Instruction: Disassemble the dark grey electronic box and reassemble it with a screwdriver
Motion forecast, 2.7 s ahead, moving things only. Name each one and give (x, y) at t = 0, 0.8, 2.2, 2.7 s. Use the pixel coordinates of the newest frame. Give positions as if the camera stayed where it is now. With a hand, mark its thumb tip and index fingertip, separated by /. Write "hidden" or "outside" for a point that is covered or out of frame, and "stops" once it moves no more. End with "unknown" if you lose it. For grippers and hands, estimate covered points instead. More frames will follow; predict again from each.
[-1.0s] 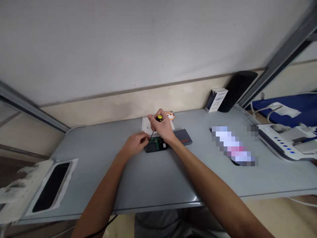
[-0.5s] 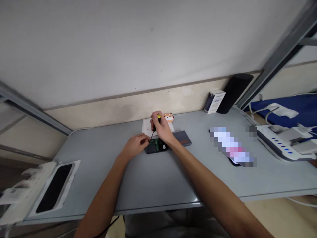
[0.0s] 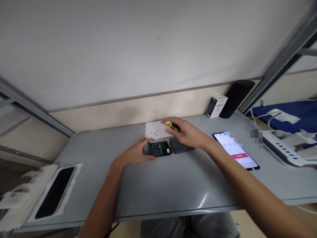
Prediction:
black and yellow screwdriver: (174, 126) (174, 148) (173, 128) (175, 134)
dark grey electronic box: (159, 149) (163, 149) (166, 148) (165, 146)
dark grey box cover: (181, 145) (167, 148) hidden hidden
left hand: (155, 157)/(155, 142) (158, 159)/(158, 137) (157, 144)/(156, 151) (151, 143)/(154, 141)
right hand: (167, 133)/(163, 126) (170, 158)/(162, 144) (182, 119)/(176, 127) (181, 123)/(178, 130)

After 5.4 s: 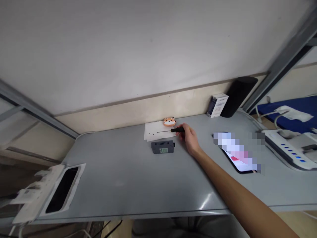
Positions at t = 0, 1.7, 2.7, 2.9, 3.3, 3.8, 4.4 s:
black and yellow screwdriver: (173, 130) (188, 133) (187, 133) (188, 133) (169, 132) (175, 130) (180, 127)
right hand: (182, 122)/(178, 128) (195, 122)/(193, 127) (193, 122)/(192, 127) (194, 122)/(193, 126) (172, 129)/(170, 130) (181, 122)/(178, 127) (188, 120)/(184, 124)

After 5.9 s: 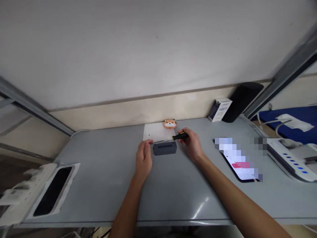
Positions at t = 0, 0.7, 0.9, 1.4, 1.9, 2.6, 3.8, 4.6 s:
black and yellow screwdriver: (175, 138) (175, 137) (175, 137) (175, 137) (176, 138) (166, 134) (192, 134) (191, 136)
left hand: (147, 143)/(153, 142) (151, 147)/(156, 145) (151, 147)/(156, 146) (153, 149)/(155, 144) (155, 150)/(156, 144) (154, 150)/(157, 147) (158, 133)/(164, 134) (168, 148)/(171, 146)
right hand: (183, 128)/(179, 133) (183, 128)/(179, 134) (183, 128)/(180, 133) (183, 129)/(180, 134) (184, 129)/(180, 134) (171, 131)/(169, 132) (201, 122)/(199, 127) (198, 125)/(196, 129)

